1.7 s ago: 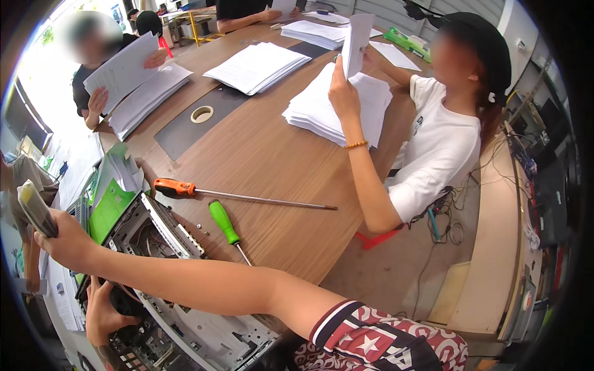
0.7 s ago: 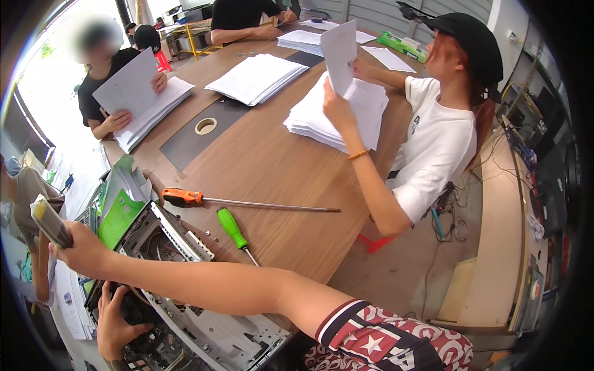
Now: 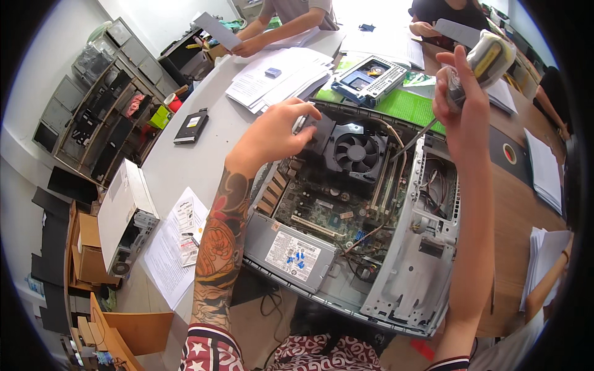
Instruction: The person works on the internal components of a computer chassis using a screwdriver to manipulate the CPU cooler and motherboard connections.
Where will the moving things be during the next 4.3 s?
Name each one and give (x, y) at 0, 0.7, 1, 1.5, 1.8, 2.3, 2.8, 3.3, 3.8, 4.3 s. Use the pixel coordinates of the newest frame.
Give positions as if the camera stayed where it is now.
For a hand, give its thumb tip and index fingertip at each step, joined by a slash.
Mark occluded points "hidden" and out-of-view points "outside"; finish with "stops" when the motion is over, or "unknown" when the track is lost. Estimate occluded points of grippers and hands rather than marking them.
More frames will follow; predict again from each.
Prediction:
plastic-wrapped yellow and grey screwdriver: (459, 89) (451, 95) (449, 100) (427, 123) (436, 110) (426, 123) (413, 119) (411, 120) (406, 135) (430, 120)
left hand: (311, 128)/(315, 119) (303, 128)/(308, 115) (299, 214)/(309, 196) (298, 243)/(294, 225) (293, 236)/(294, 223) (293, 247)/(295, 231) (246, 248)/(256, 248) (253, 251)/(258, 246) (277, 233)/(273, 232) (299, 197)/(293, 200)
right hand: (460, 52)/(438, 57) (465, 58)/(427, 58) (469, 50)/(437, 59) (478, 48)/(441, 59) (479, 54)/(438, 46) (451, 85)/(407, 69) (422, 84)/(405, 85) (442, 77)/(391, 86) (416, 78)/(371, 100) (437, 27)/(401, 75)

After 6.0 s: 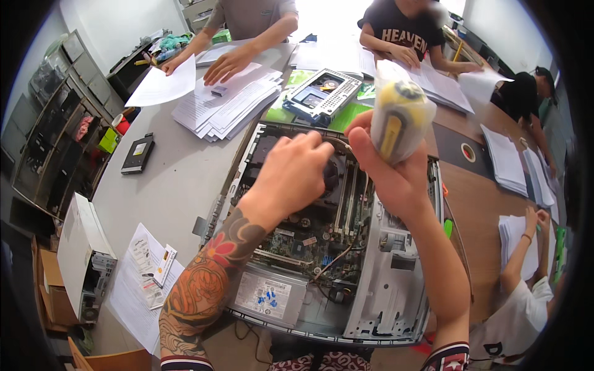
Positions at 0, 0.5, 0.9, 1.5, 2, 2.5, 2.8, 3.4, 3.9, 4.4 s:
plastic-wrapped yellow and grey screwdriver: (394, 139) (392, 137) (393, 136) (411, 134) (406, 135) (409, 136) (413, 135) (405, 131) (358, 131) (367, 114)
left hand: (317, 166)/(321, 158) (303, 160)/(308, 157) (306, 161)/(312, 159) (314, 167)/(322, 168) (304, 164)/(315, 163) (308, 165)/(317, 169) (312, 164)/(316, 166) (308, 166)/(309, 168) (297, 172)/(307, 152) (285, 163)/(292, 162)
right hand: (346, 135)/(355, 136) (348, 134)/(353, 128) (347, 134)/(352, 128) (373, 116)/(362, 121) (366, 121)/(358, 124) (373, 116)/(362, 122) (372, 116)/(362, 121) (356, 125)/(359, 126) (337, 132)/(345, 124) (349, 114)/(356, 108)

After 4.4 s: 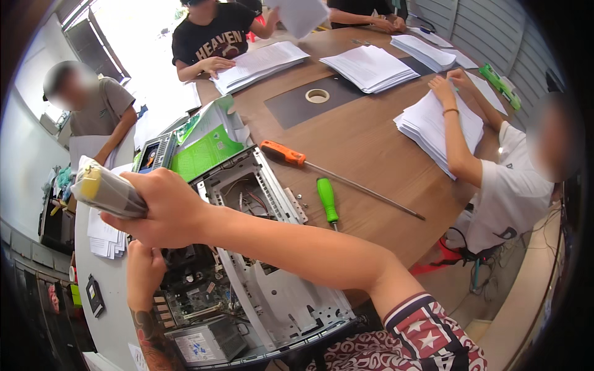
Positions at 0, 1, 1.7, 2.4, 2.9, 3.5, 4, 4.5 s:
plastic-wrapped yellow and grey screwdriver: (125, 201) (140, 178) (153, 180) (161, 151) (163, 155) (166, 154) stops
left hand: (153, 246)/(159, 240) (163, 245)/(172, 236) (167, 249)/(176, 241) (163, 248)/(169, 241) (164, 247)/(170, 242) (163, 248)/(171, 242) (167, 247)/(175, 243) (162, 244)/(168, 242)
right hand: (108, 221)/(120, 202) (118, 198)/(132, 183) (116, 184)/(135, 182) (124, 150)/(157, 170) (124, 158)/(155, 171) (127, 150)/(159, 168) (133, 144)/(148, 155) (136, 158)/(147, 162)

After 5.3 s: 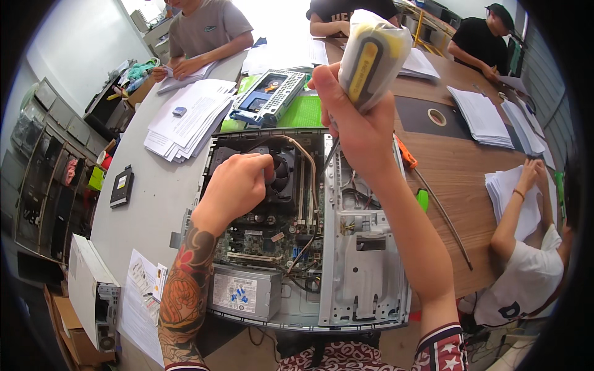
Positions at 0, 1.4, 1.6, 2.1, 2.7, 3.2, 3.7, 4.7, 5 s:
left hand: (253, 174)/(263, 175) (247, 162)/(255, 166) (256, 165)/(266, 166) (264, 171)/(277, 168) (257, 165)/(261, 165) (261, 169)/(270, 161) (243, 163)/(248, 169) (252, 161)/(260, 165) (253, 162)/(262, 166)
right hand: (315, 71)/(313, 89) (317, 68)/(317, 95) (321, 69)/(317, 87) (326, 69)/(323, 80) (327, 70)/(323, 82) (327, 69)/(320, 82) (331, 67)/(323, 81) stops

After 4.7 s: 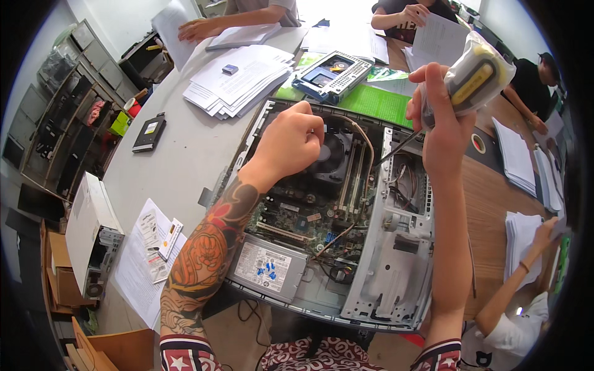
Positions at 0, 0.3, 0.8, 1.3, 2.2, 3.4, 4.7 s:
plastic-wrapped yellow and grey screwdriver: (449, 100) (451, 102) (479, 101) (381, 113) (422, 90) (449, 95) (364, 130)
left hand: (309, 135)/(316, 140) (310, 136)/(317, 142) (297, 124)/(302, 127) (304, 125)/(310, 128) (253, 113)/(263, 112) (367, 275)/(370, 258) (368, 307)/(371, 294)
right hand: (432, 68)/(415, 80) (432, 71)/(416, 80) (479, 64)/(454, 66) (361, 76)/(342, 98) (406, 53)/(384, 72) (481, 63)/(441, 65) (393, 70)/(347, 113)

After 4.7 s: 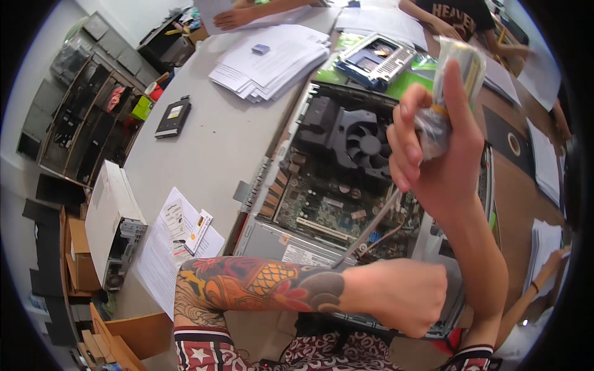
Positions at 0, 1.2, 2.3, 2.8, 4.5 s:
plastic-wrapped yellow and grey screwdriver: (432, 130) (516, 107) hidden (567, 194) (548, 198)
left hand: (404, 312)/(410, 299) (363, 173)/(376, 167) (358, 191)/(377, 182) (352, 171)/(376, 151) (338, 134)/(353, 122)

